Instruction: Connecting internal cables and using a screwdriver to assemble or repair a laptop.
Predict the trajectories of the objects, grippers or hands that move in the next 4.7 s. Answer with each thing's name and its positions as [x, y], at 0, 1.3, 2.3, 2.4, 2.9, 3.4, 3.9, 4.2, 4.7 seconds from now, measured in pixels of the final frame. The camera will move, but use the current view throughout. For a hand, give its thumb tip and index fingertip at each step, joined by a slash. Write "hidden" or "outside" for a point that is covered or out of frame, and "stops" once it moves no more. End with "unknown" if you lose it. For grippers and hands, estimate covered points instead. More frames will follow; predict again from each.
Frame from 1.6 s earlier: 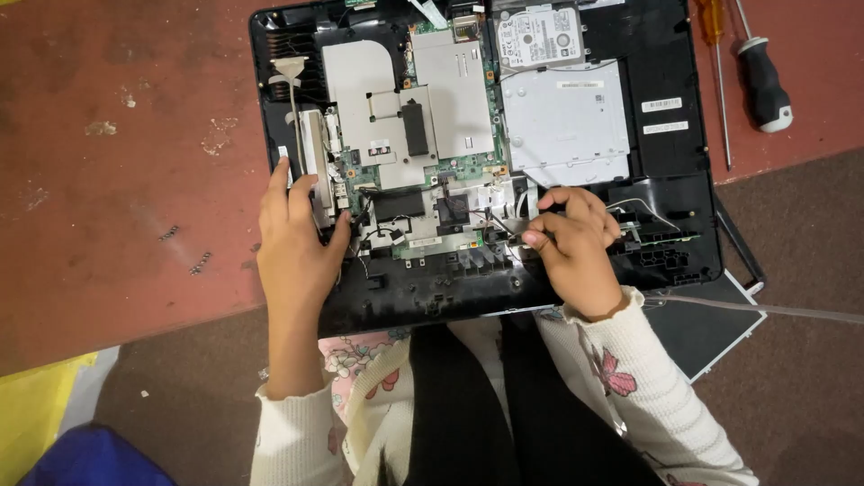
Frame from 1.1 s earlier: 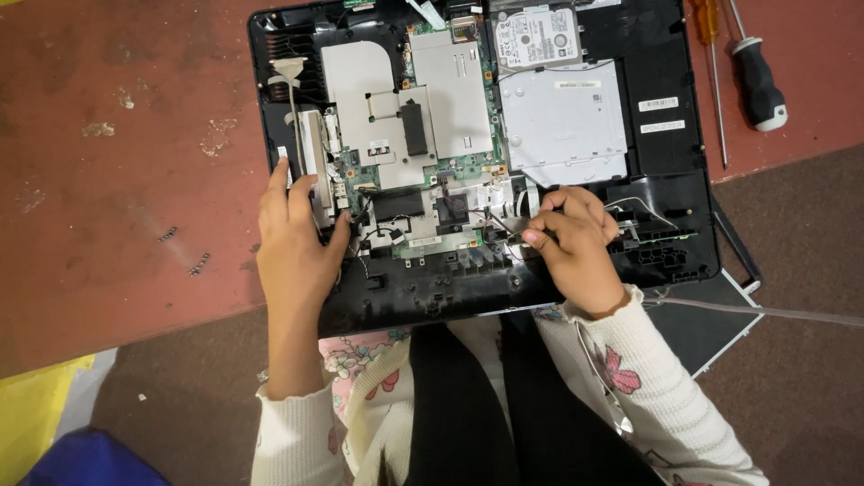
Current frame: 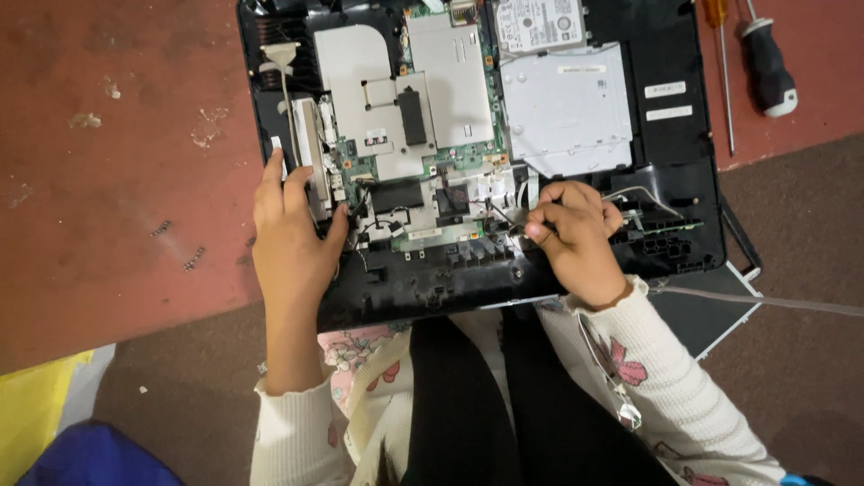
orange-handled screwdriver: [721, 51] [721, 51] [721, 51] [721, 51] [721, 51] [721, 51] [740, 33] [754, 22] [501, 94]
right hand: [524, 226]/[532, 235] [524, 226]/[531, 232] [545, 236]/[548, 234] [545, 236]/[547, 234] [665, 178]/[660, 166] [719, 135]/[731, 126] [722, 141]/[725, 141] [753, 122]/[738, 125] [451, 253]/[454, 246]

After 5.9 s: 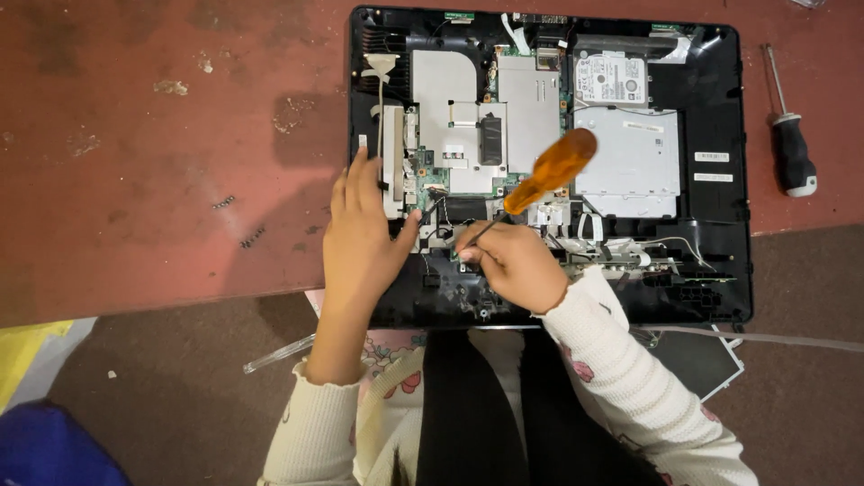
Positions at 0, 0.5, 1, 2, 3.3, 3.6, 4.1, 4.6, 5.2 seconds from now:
orange-handled screwdriver: [529, 190] [499, 212] [507, 225] [464, 234] [491, 254] [475, 220] [464, 228] [496, 231] [498, 230]
left hand: [414, 215]/[377, 163] [422, 214]/[420, 168] [516, 263]/[494, 222] [492, 261]/[459, 250] [472, 257]/[484, 255] [448, 255]/[462, 233] [458, 246]/[467, 263] [461, 244]/[481, 259] [461, 249]/[475, 257]
right hand: [463, 250]/[463, 259] [478, 255]/[462, 258] [462, 263]/[463, 263] [469, 256]/[472, 270] [578, 203]/[560, 236] [454, 278]/[440, 209] [501, 194]/[434, 251] [530, 262]/[473, 193] [519, 230]/[477, 245]

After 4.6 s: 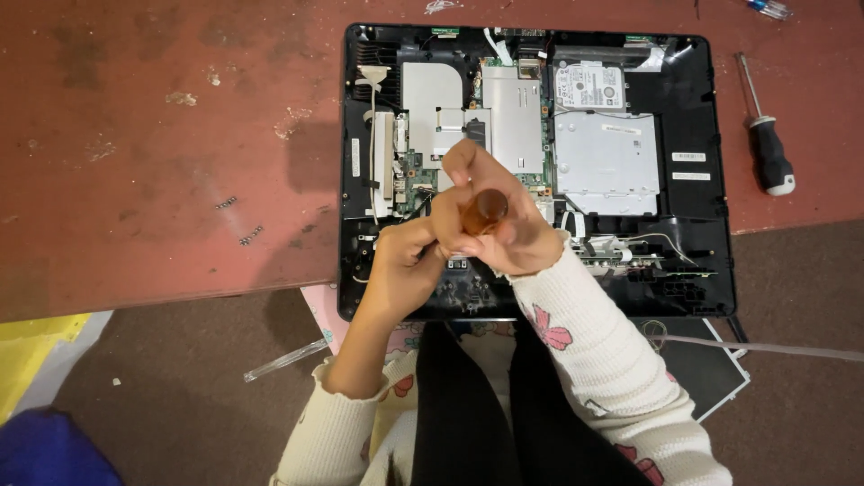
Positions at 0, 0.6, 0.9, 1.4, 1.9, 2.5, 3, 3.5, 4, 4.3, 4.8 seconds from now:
orange-handled screwdriver: [481, 215] [483, 215] [483, 221] [485, 212] [481, 208] [481, 218] [489, 239] [492, 241] [481, 216] stops
left hand: [450, 233]/[469, 246] [450, 239]/[464, 246] [449, 237]/[464, 250] [449, 240]/[460, 247] [451, 241]/[458, 252] [449, 243]/[457, 262] [451, 245]/[458, 265] [451, 246]/[453, 269] [458, 249]/[460, 251] [461, 251]/[459, 253] [454, 250]/[460, 257]
right hand: [508, 235]/[458, 178] [499, 209]/[462, 228] [480, 211]/[466, 240] [542, 193]/[446, 193] [492, 225]/[458, 211] [456, 226]/[466, 258] [508, 246]/[467, 229] [475, 222]/[464, 251] [511, 206]/[442, 209] [485, 233]/[460, 214] [477, 213]/[454, 231]

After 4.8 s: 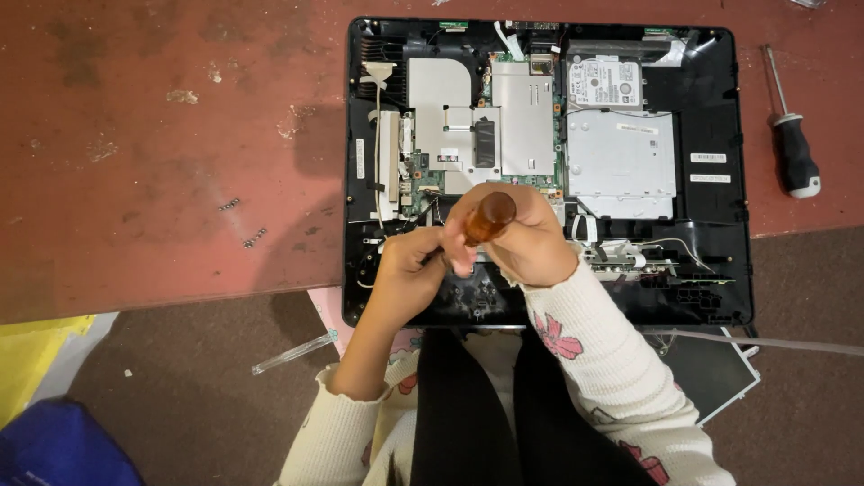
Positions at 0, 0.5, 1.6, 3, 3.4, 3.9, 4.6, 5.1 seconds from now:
orange-handled screwdriver: [485, 223] [483, 220] [496, 227] [503, 239] [503, 226] [486, 217] [509, 228] [517, 241]
left hand: [456, 251]/[461, 259] [457, 250]/[463, 265] [459, 249]/[464, 262] [455, 245]/[458, 265] [468, 266]/[466, 260] [468, 251]/[462, 261] [463, 254]/[458, 265] [460, 256]/[466, 259]
right hand: [478, 217]/[454, 235] [484, 218]/[454, 226] [507, 219]/[470, 207] [499, 221]/[478, 235] [507, 194]/[480, 215] [535, 214]/[475, 197] [517, 217]/[478, 253] [522, 191]/[493, 282]

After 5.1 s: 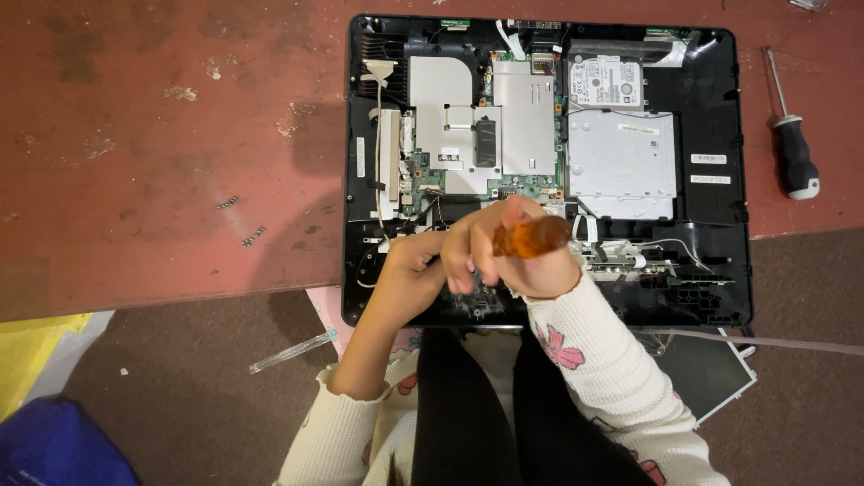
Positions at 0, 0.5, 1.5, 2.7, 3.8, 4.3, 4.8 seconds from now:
orange-handled screwdriver: [518, 240] [517, 240] [513, 229] [509, 230] [506, 203] [514, 216] [501, 210]
left hand: [461, 255]/[467, 258] [471, 262]/[460, 260] [471, 259]/[460, 257] [476, 260]/[461, 256] [459, 263]/[456, 248] [451, 259]/[456, 246] [456, 266]/[453, 240]
right hand: [524, 190]/[495, 281] [506, 267]/[497, 231] [508, 249]/[504, 214] [503, 237]/[476, 240] [462, 277]/[454, 243] [478, 265]/[463, 246] [473, 268]/[442, 267]

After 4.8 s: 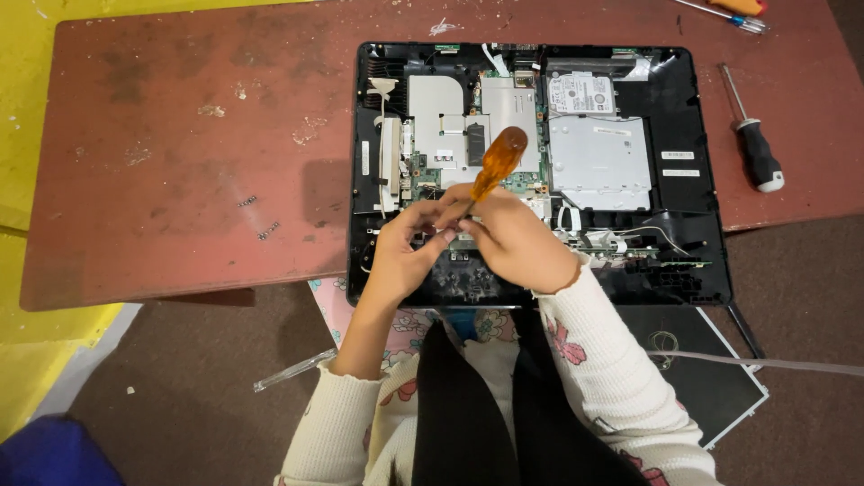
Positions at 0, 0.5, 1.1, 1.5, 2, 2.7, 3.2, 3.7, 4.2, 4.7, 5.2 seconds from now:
orange-handled screwdriver: [489, 177] [466, 184] [472, 204] [460, 211] [556, 165] [569, 174] [567, 173] [565, 173] [559, 179] [537, 183] [534, 187]
left hand: [453, 235]/[449, 211] [460, 240]/[450, 220] [463, 239]/[450, 232] [463, 238]/[445, 235] [436, 229]/[445, 221] [457, 228]/[448, 222] [454, 223]/[447, 218] [451, 218]/[452, 223] [376, 217]/[374, 222] [245, 240]/[237, 249] [210, 240]/[203, 239]
right hand: [465, 221]/[439, 220] [451, 229]/[452, 222] [463, 230]/[453, 234] [449, 239]/[444, 235] [499, 196]/[492, 202] [531, 187]/[523, 188] [529, 187]/[523, 190] [528, 188]/[522, 188] [525, 192]/[520, 191] [506, 201]/[502, 201] [503, 211]/[497, 205]

